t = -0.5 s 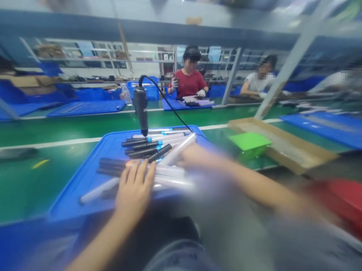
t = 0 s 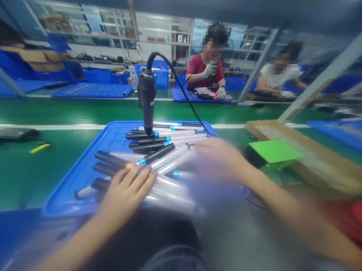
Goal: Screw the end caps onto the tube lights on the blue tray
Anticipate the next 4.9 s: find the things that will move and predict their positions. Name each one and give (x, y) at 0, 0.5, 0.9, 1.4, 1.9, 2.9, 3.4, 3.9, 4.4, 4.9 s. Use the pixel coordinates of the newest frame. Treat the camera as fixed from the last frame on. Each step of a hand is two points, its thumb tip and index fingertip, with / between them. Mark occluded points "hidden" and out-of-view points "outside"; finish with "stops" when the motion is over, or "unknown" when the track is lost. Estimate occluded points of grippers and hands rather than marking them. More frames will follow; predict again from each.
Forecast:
black corded electric screwdriver: (147, 98) (147, 98) (147, 98) (147, 98) (147, 98) (147, 98) (147, 98) (147, 98) (147, 101) (151, 143)
bunch of tube lights with orange, purple and blue bands: (144, 186) (136, 187) (146, 173) (149, 200) (162, 197) (166, 180) stops
black-handled tube light with blue band: (136, 166) (146, 160) (164, 153) (165, 152) (168, 150) (152, 154) stops
left hand: (142, 184)/(155, 175) (134, 187)/(150, 173) (146, 182)/(157, 159) (153, 207)/(162, 179) (178, 222)/(172, 183) (185, 196)/(195, 183) (172, 198)/(181, 184) (157, 195)/(162, 186) (144, 195)/(148, 188) (144, 197)/(157, 187)
right hand: (199, 167)/(194, 154) (163, 171)/(156, 153) (182, 170)/(171, 156) (174, 171)/(169, 151) (189, 173)/(179, 159) unknown

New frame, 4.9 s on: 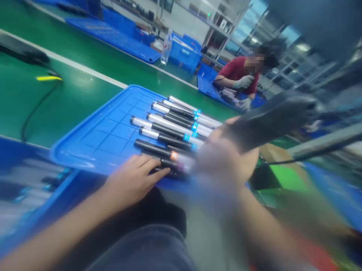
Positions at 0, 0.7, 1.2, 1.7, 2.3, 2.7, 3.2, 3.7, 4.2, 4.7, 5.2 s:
black corded electric screwdriver: (255, 129) (225, 134) (212, 124) (240, 116) (241, 124) (213, 115) (200, 120) (194, 115) (220, 105) (184, 104) (180, 104)
left hand: (153, 174)/(168, 170) (154, 175)/(171, 170) (156, 173)/(171, 169) (178, 175)/(176, 172) (145, 150)/(140, 152) (149, 163)/(160, 160) (148, 163)/(163, 159) (149, 162)/(162, 158) (152, 146)/(150, 145) (140, 152)/(159, 151) (139, 155)/(161, 152)
right hand: (225, 137)/(224, 123) (203, 138)/(200, 142) (187, 125)/(199, 130) (207, 116)/(219, 113) (210, 125)/(213, 129) (185, 122)/(190, 124) (176, 124)/(187, 121) (178, 115)/(184, 121) (193, 105)/(207, 104) (170, 106)/(176, 109) (166, 107)/(175, 110)

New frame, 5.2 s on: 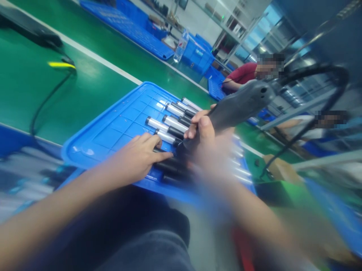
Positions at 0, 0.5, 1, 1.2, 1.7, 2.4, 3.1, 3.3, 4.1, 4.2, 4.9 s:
black corded electric screwdriver: (225, 115) (224, 115) (226, 111) (240, 113) (294, 122) (315, 155) (295, 163) (288, 165) (283, 162) (284, 165) (305, 150)
bunch of tube lights with orange, purple and blue bands: (187, 169) (186, 170) (188, 169) (192, 169) (215, 184) (213, 181) (176, 179) (180, 145) (185, 89) (188, 93) (235, 101)
left hand: (151, 156)/(172, 156) (151, 157)/(172, 156) (153, 155)/(171, 156) (166, 156)/(171, 153) (174, 174)/(176, 146) (156, 171)/(170, 153) (125, 171)/(147, 164) unknown
right hand: (200, 114)/(204, 117) (200, 113)/(207, 117) (199, 111)/(207, 114) (210, 109)/(208, 118) (272, 118)/(270, 119) (285, 149)/(288, 147) (267, 153)/(265, 153) (256, 156)/(259, 154) (253, 156)/(262, 153) (254, 156)/(262, 153) (267, 145)/(275, 148)

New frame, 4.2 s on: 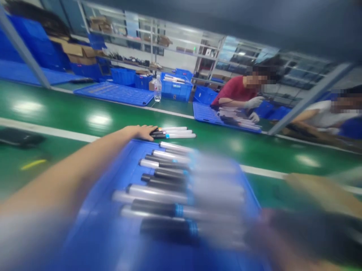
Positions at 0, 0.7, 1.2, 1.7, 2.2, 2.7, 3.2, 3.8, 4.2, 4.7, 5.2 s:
black corded electric screwdriver: (308, 237) (321, 244) (272, 236) (249, 256) (220, 216) outside (278, 236) (244, 229) (242, 238) (241, 239) (223, 220)
bunch of tube lights with orange, purple and blue bands: (168, 133) (190, 167) (190, 167) (190, 167) hidden hidden hidden hidden hidden hidden hidden
pair of black-handled tube lights with blue bands: (193, 230) (198, 225) (205, 247) (202, 245) (197, 245) (199, 245) (207, 253) (204, 265) stops
left hand: (153, 138)/(157, 124) (171, 224)/(175, 210) (172, 249)/(182, 235) (173, 253)/(183, 240) (174, 254)/(183, 241) (185, 258)/(178, 253) (169, 263)/(178, 245) outside/(172, 269) outside/(171, 266) outside/(171, 267) outside
right hand: (257, 218)/(269, 208) (256, 229)/(271, 229) (224, 236)/(228, 228) (200, 248)/(204, 251) (181, 219)/(202, 211) outside (231, 230)/(239, 219) (199, 237)/(213, 207) (196, 243)/(203, 235) (196, 243)/(205, 235) (186, 228)/(205, 214)

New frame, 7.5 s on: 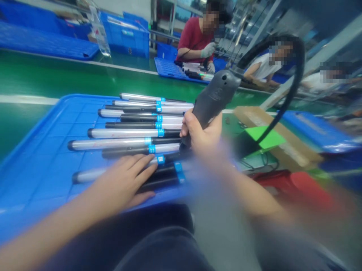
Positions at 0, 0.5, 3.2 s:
black corded electric screwdriver: (209, 105) (216, 97) hidden
pair of black-handled tube lights with blue bands: (180, 172) (179, 172) (135, 94)
black-handled tube light with blue band: (161, 160) (160, 159) (153, 159)
left hand: (152, 189)/(157, 166) (159, 181)/(160, 156) (127, 98)/(126, 88)
right hand: (185, 113)/(197, 111) (189, 106)/(194, 108) unknown

